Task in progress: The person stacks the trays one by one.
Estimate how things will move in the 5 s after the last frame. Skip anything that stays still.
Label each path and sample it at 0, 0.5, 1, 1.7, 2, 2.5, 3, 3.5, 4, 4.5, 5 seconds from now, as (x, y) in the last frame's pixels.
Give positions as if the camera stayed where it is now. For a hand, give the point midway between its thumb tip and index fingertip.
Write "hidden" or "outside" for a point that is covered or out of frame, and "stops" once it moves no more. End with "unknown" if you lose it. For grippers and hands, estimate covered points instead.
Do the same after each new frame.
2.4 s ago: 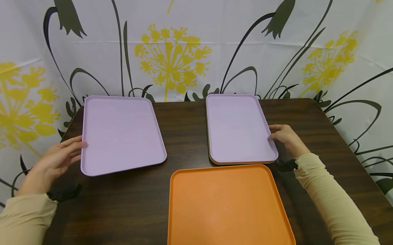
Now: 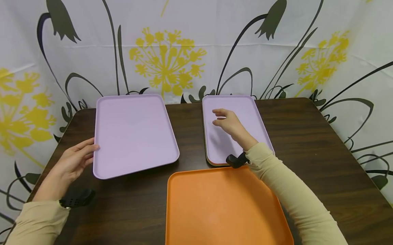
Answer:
lavender tray: (133, 134) (140, 134) (150, 134) (162, 132) (168, 129) (182, 123) (201, 121) (217, 121) (228, 124) (233, 125) (235, 126)
left hand: (93, 142) (101, 142) (109, 141) (123, 138) (130, 135) (143, 131) (163, 130) (180, 128) (192, 130) (197, 130) (198, 130)
right hand: (206, 117) (187, 129) (181, 135) (191, 134) (196, 131) (209, 126) (226, 125) (240, 126) (250, 129) (254, 129) (256, 130)

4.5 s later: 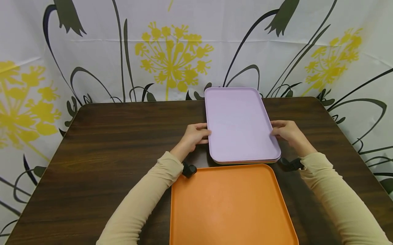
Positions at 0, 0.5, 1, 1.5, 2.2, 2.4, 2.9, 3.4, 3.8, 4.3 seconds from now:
left hand: (202, 128) (203, 128) (205, 128) (205, 128) (203, 133) (200, 137) (184, 148) (174, 161) (176, 168) (175, 172)

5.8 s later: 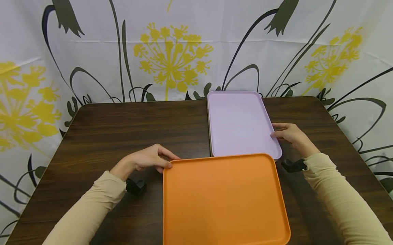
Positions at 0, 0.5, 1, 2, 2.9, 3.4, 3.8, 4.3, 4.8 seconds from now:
orange tray: (222, 200) (218, 191) (214, 176) (200, 121) (213, 116) (219, 114) (221, 117) (221, 118) (228, 116)
left hand: (170, 163) (164, 157) (155, 148) (147, 132) (162, 131) (168, 132) (171, 135) (178, 133) (188, 132)
right hand: (261, 130) (262, 128) (262, 121) (247, 122) (234, 124) (242, 121) (244, 121) (245, 120) (251, 117)

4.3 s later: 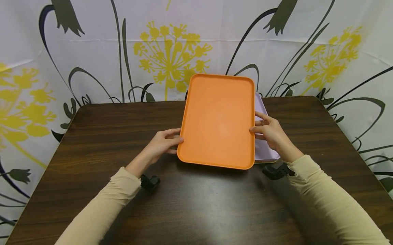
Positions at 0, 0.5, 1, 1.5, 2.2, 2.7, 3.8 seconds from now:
orange tray: (219, 118) (226, 116) (233, 116) (238, 115) (242, 117) (242, 120) (241, 124)
left hand: (176, 133) (186, 132) (194, 132) (200, 132) (206, 133) stops
right hand: (243, 120) (250, 117) (255, 121) (260, 119) (264, 121) (263, 123) (262, 125)

